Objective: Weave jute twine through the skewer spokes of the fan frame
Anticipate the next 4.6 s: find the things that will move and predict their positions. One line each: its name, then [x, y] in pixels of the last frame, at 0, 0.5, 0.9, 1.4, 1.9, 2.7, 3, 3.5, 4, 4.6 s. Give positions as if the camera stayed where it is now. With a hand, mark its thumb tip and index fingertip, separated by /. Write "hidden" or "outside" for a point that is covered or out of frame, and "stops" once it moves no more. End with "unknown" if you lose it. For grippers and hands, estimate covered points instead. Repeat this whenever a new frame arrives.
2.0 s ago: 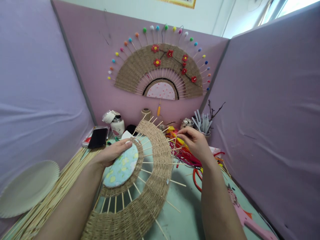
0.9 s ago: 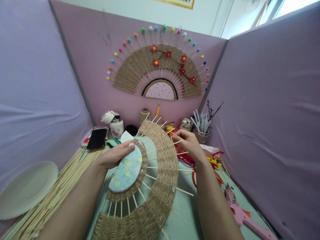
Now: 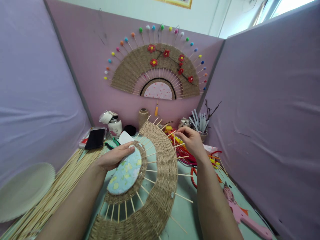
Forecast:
woven jute fan frame with blue floral center: [143, 182] [149, 186] [151, 187] [152, 187] [149, 188] [154, 192] [147, 182] [145, 181] [146, 183] [146, 183]
strand of jute twine: [174, 139] [179, 142] [183, 142] [174, 136] [166, 136] [154, 137] [142, 130] [140, 130] [142, 128] [144, 127]
left hand: [136, 147]/[142, 143] [143, 152]/[149, 150] [145, 156]/[152, 155] [145, 156]/[151, 153] [142, 148]/[150, 148] [138, 139]/[147, 138] [131, 136]/[141, 135] [130, 137]/[140, 137] [131, 137]/[142, 136] [132, 138]/[144, 137]
right hand: [176, 133]/[176, 135] [178, 134]/[180, 136] [183, 132]/[181, 133] [170, 136]/[171, 140] [161, 138]/[165, 141] [149, 139]/[153, 141] [141, 133]/[142, 132] [142, 130]/[140, 130] [142, 124]/[142, 126] [144, 122]/[143, 123]

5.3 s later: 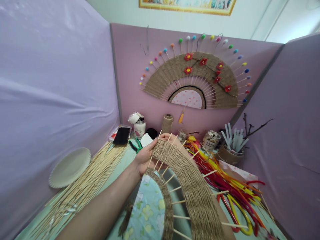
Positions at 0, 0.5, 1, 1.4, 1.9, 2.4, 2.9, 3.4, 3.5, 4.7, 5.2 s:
woven jute fan frame with blue floral center: [170, 195] [173, 196] [172, 196] [173, 194] [169, 193] [168, 194] [166, 193] [160, 190] [157, 189] [163, 178] [161, 175]
strand of jute twine: [167, 133] [164, 134] [166, 136] [170, 140] [169, 141] [167, 138] [170, 138] [163, 137] [162, 137] [180, 133] [180, 131]
left hand: [158, 140]/[170, 143] [161, 143]/[168, 144] [160, 142]/[167, 144] [161, 142]/[163, 140] [159, 138]/[158, 140] [159, 138]/[158, 140] [156, 138]/[154, 141] [151, 134]/[149, 136] [149, 133]/[148, 135] [161, 150]/[159, 147] [159, 146]/[156, 144]
right hand: [157, 140]/[160, 141] [164, 132]/[164, 133] [169, 134]/[169, 135] [172, 141]/[171, 143] [173, 143]/[173, 144] [174, 136]/[173, 138] [177, 137]/[176, 136] [170, 134]/[168, 139] [170, 135]/[167, 140] [191, 127]/[181, 137] [193, 125]/[183, 134]

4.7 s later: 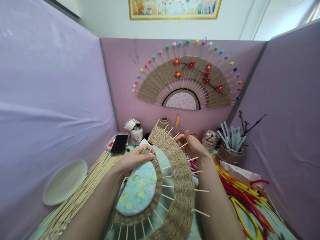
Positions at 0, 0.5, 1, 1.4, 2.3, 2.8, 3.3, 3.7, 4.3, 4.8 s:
woven jute fan frame with blue floral center: [158, 187] [156, 183] [152, 179] [152, 176] [150, 174] [149, 171] [145, 167] [142, 159] [131, 146] [148, 167]
strand of jute twine: [174, 137] [174, 135] [175, 131] [176, 136] [175, 133] [175, 131] [177, 130] [176, 138] [186, 122] [171, 121]
left hand: [155, 157]/[154, 154] [152, 153]/[150, 150] [147, 150]/[145, 146] [144, 146]/[142, 143] [140, 142]/[137, 140] [138, 141]/[135, 138] [130, 136]/[128, 134] [122, 131]/[119, 130] [99, 128]/[99, 127] [128, 134]/[126, 132]
right hand: [185, 130]/[176, 141] [186, 129]/[178, 138] [187, 127]/[181, 133] [196, 127]/[177, 137] [183, 130]/[178, 136] [179, 132]/[180, 135] [180, 135]/[179, 137] [174, 145]/[172, 147] [203, 128]/[208, 129] [184, 125]/[177, 121]

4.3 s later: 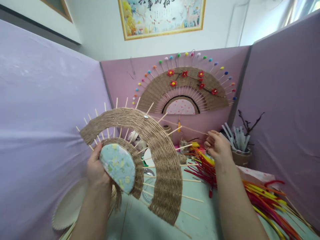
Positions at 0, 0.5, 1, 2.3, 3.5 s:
woven jute fan frame with blue floral center: [136, 159] [154, 178] [157, 176] [151, 170] [151, 161]
strand of jute twine: [187, 128] [172, 129] [177, 136] [183, 140] [193, 146]
left hand: [104, 144]/[105, 143] [133, 146]/[130, 145] [135, 146]/[131, 145] [126, 145]/[124, 145] [128, 146]/[125, 146]
right hand: [205, 132]/[210, 133] [185, 132]/[177, 129] [176, 139]/[173, 139] [192, 133]/[180, 145] [202, 145]/[197, 148]

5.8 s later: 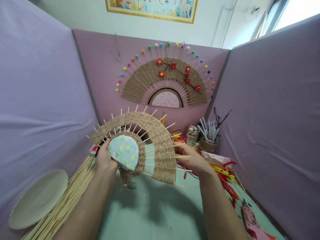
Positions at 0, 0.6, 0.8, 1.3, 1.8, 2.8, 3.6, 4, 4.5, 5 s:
woven jute fan frame with blue floral center: [136, 142] [158, 141] [156, 138] [138, 131] [136, 130] [135, 127] [134, 128] [139, 130] [139, 134] [141, 134]
strand of jute twine: [175, 148] [177, 143] [177, 142] [179, 139] [180, 140] [176, 145] [176, 149] [177, 144] [178, 151] [179, 149]
left hand: [111, 139]/[115, 135] [138, 144]/[139, 138] [137, 144]/[139, 137] [126, 140]/[126, 132] [124, 140]/[122, 131] [121, 138]/[122, 131] [122, 139]/[121, 131] [123, 139]/[126, 133] [123, 140]/[124, 135] [124, 139]/[127, 134]
right hand: [166, 157]/[160, 151] [178, 147]/[175, 145] [177, 149]/[176, 139] [181, 140]/[176, 137] [186, 141]/[184, 142] [178, 148]/[178, 152] [180, 154]/[176, 157] [177, 146]/[179, 154] [182, 146]/[183, 149] [181, 144]/[183, 149]

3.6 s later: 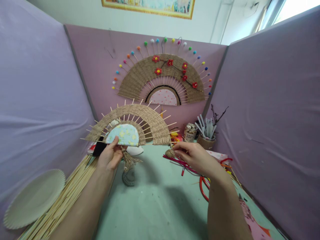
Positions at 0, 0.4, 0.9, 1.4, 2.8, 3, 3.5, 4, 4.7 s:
woven jute fan frame with blue floral center: [131, 126] [136, 128] [136, 132] [138, 132] [140, 143] [140, 141] [140, 139] [139, 131] [138, 133]
strand of jute twine: [172, 147] [173, 142] [175, 148] [176, 147] [177, 153] [176, 152] [173, 145] [173, 143] [172, 149]
left hand: [118, 137]/[117, 129] [119, 137]/[122, 131] [120, 138]/[121, 133] [120, 138]/[124, 133] [120, 141]/[124, 136] [119, 140]/[125, 135] [120, 139]/[125, 134] [119, 137]/[123, 131] [119, 137]/[123, 131]
right hand: [176, 151]/[173, 155] [174, 143]/[175, 151] [178, 143]/[179, 146] [177, 142]/[179, 147] [180, 146]/[181, 144] [180, 143]/[181, 142] [173, 137]/[177, 142] [166, 150]/[163, 140] [168, 153]/[161, 147]

